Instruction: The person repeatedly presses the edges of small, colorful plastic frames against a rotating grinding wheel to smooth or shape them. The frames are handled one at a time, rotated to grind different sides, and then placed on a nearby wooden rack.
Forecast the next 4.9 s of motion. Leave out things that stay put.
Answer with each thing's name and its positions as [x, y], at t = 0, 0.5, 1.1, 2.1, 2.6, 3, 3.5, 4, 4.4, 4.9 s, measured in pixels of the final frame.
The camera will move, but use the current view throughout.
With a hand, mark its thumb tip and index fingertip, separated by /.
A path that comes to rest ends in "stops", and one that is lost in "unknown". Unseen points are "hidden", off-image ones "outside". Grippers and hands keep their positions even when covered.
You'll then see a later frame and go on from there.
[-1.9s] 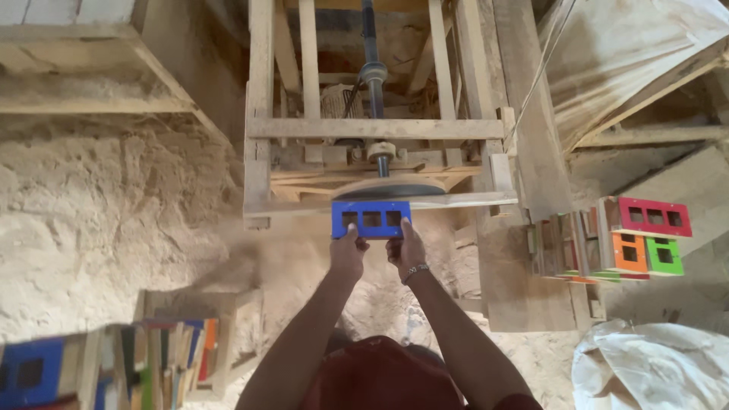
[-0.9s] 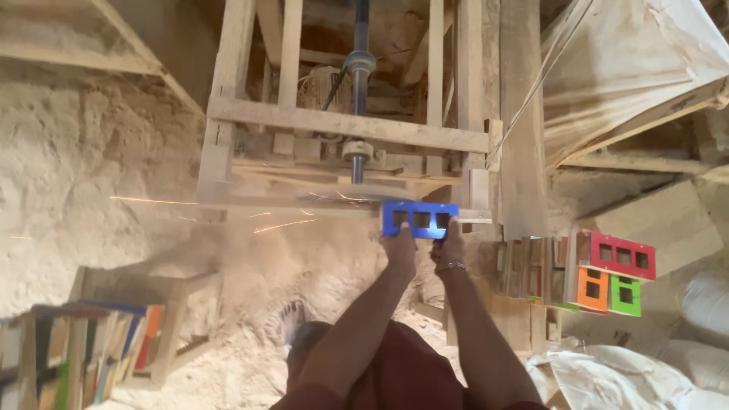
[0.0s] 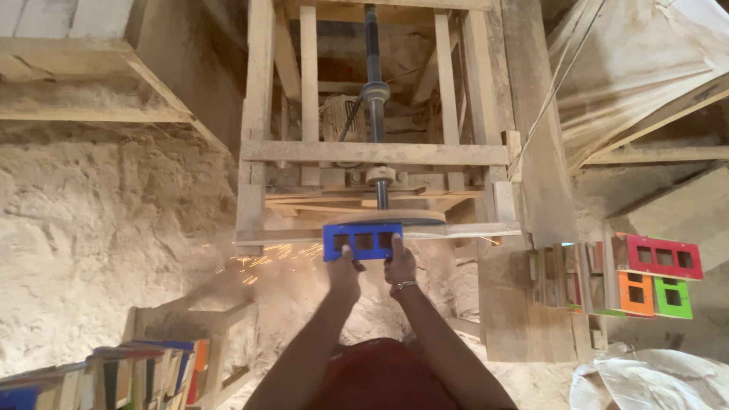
blue three-hole wooden frame: [362, 241] [457, 238] [394, 305] [429, 266] [438, 291] [343, 254] [352, 239] [438, 235] [477, 296] [395, 285]
left hand: [348, 245]/[348, 243] [444, 244]/[442, 244] [385, 299]/[380, 293] [419, 253]/[418, 261] [430, 278]/[430, 271] [334, 260]/[328, 251] [345, 244]/[340, 236] [434, 242]/[424, 234] [460, 308]/[461, 292] [377, 296]/[374, 281]
right hand: [397, 233]/[390, 254] [493, 234]/[480, 252] [407, 288]/[393, 291] [442, 245]/[429, 257] [442, 265]/[438, 271] [381, 255]/[364, 270] [389, 236]/[378, 255] [476, 230]/[465, 252] [520, 297]/[499, 284] [440, 286]/[422, 291]

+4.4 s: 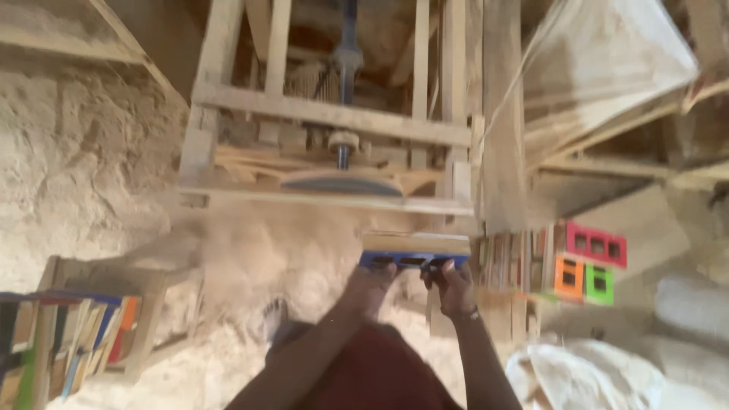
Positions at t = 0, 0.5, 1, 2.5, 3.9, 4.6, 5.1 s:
blue three-hole wooden frame: [415, 254] [308, 245] [297, 187] [312, 226] [395, 224] [315, 244] [300, 188]
left hand: [397, 265]/[400, 250] [315, 248]/[314, 234] [302, 203]/[303, 199] [316, 211]/[323, 224] [392, 207]/[386, 218] [309, 240]/[319, 237] [305, 192]/[311, 190]
right hand: [454, 255]/[438, 245] [378, 241]/[361, 247] [347, 192]/[338, 212] [339, 206]/[326, 225] [405, 205]/[401, 222] [360, 256]/[372, 243] [355, 192]/[345, 192]

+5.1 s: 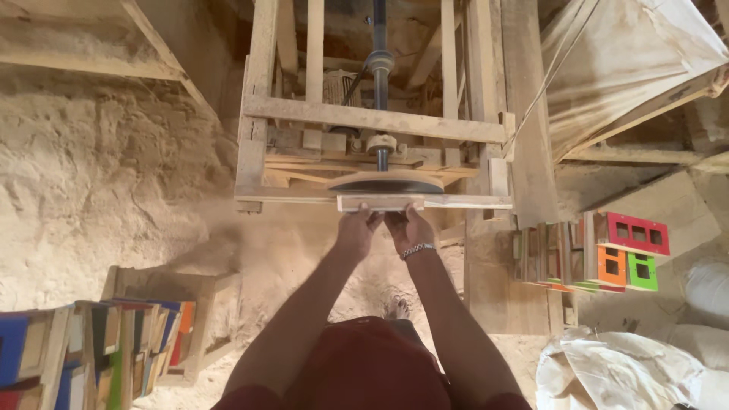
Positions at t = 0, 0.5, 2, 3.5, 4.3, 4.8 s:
blue three-hole wooden frame: [380, 204] [409, 195] [727, 269] [682, 276] stops
blue three-hole wooden frame: hidden hidden hidden [218, 286] [389, 252] [348, 206]
left hand: [365, 205]/[370, 203] [393, 201]/[396, 200] [404, 295]/[396, 291] [217, 293]/[231, 284] [368, 260]/[369, 258] [334, 211]/[338, 211]
right hand: [413, 204]/[402, 204] [433, 203]/[426, 207] [625, 269]/[641, 266] [384, 320]/[382, 278] [429, 257]/[414, 255] [386, 206]/[373, 226]

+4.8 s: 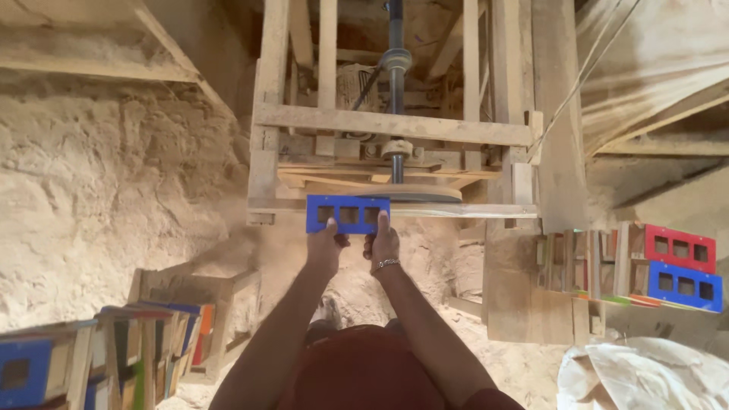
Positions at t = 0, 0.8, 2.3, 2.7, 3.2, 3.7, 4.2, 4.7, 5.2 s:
blue three-hole wooden frame: [347, 214] [470, 212] [449, 215] [486, 256] [409, 268] [376, 236] [424, 238] [452, 230] [416, 292]
left hand: [333, 220]/[337, 219] [461, 215]/[458, 215] [438, 220]/[436, 220] [467, 276]/[427, 263] [403, 255]/[400, 249] [368, 221]/[372, 231] [416, 224]/[414, 234] [445, 218]/[437, 224] [397, 288]/[397, 275]
right hand: [385, 212]/[374, 232] [507, 209]/[498, 231] [487, 210]/[475, 231] [514, 256]/[526, 252] [425, 256]/[402, 258] [390, 218]/[382, 238] [437, 220]/[423, 237] [464, 212]/[453, 227] [444, 273]/[439, 265]

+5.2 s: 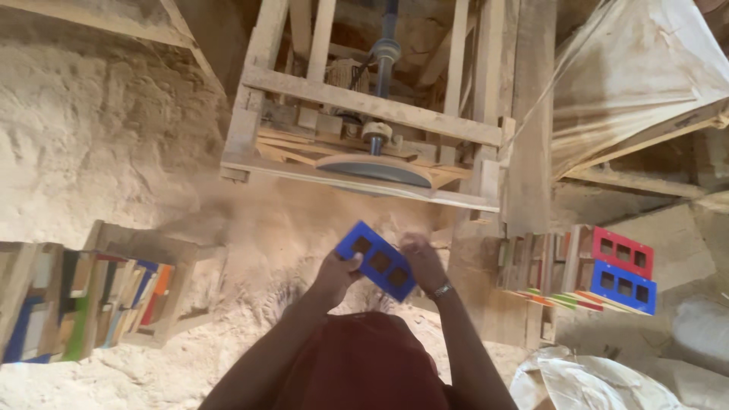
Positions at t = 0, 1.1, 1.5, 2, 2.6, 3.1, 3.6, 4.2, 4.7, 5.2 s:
blue three-hole wooden frame: [378, 261] [384, 193] [427, 196] [433, 244] [363, 211] [372, 215] [415, 217] [414, 236] [379, 215] [361, 172]
left hand: [361, 254]/[363, 244] [371, 198]/[364, 192] [414, 199]/[405, 197] [408, 255]/[392, 236] [351, 201]/[357, 215] [361, 201]/[363, 214] [407, 205]/[405, 214] [426, 251]/[419, 245] [357, 212]/[364, 206] [349, 172]/[352, 172]
right hand: [407, 243]/[404, 239] [422, 192]/[408, 211] [463, 193]/[448, 213] [446, 250]/[463, 241] [378, 198]/[361, 204] [386, 195]/[377, 217] [431, 202]/[419, 224] [425, 251]/[439, 247] [404, 234]/[394, 232] [389, 179]/[381, 179]

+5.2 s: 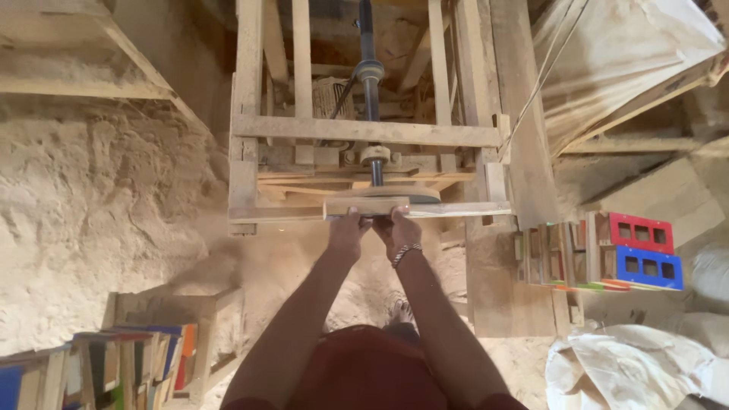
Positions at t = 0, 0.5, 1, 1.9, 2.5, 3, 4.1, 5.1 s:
blue three-hole wooden frame: [367, 207] [392, 199] [445, 198] outside outside outside hidden [726, 254]
blue three-hole wooden frame: hidden hidden hidden hidden hidden hidden outside [417, 297]
left hand: [355, 209]/[357, 207] [375, 212]/[379, 214] [426, 204]/[425, 201] [707, 305]/[714, 326] [533, 284]/[519, 274] [384, 304]/[369, 305] [76, 386]/[33, 383] [391, 306]/[390, 296]
right hand: [396, 210]/[389, 210] [417, 208]/[408, 210] [467, 199]/[458, 198] outside [697, 315]/[714, 295] [676, 270]/[686, 256] [423, 275]/[425, 265] [449, 317]/[438, 295]

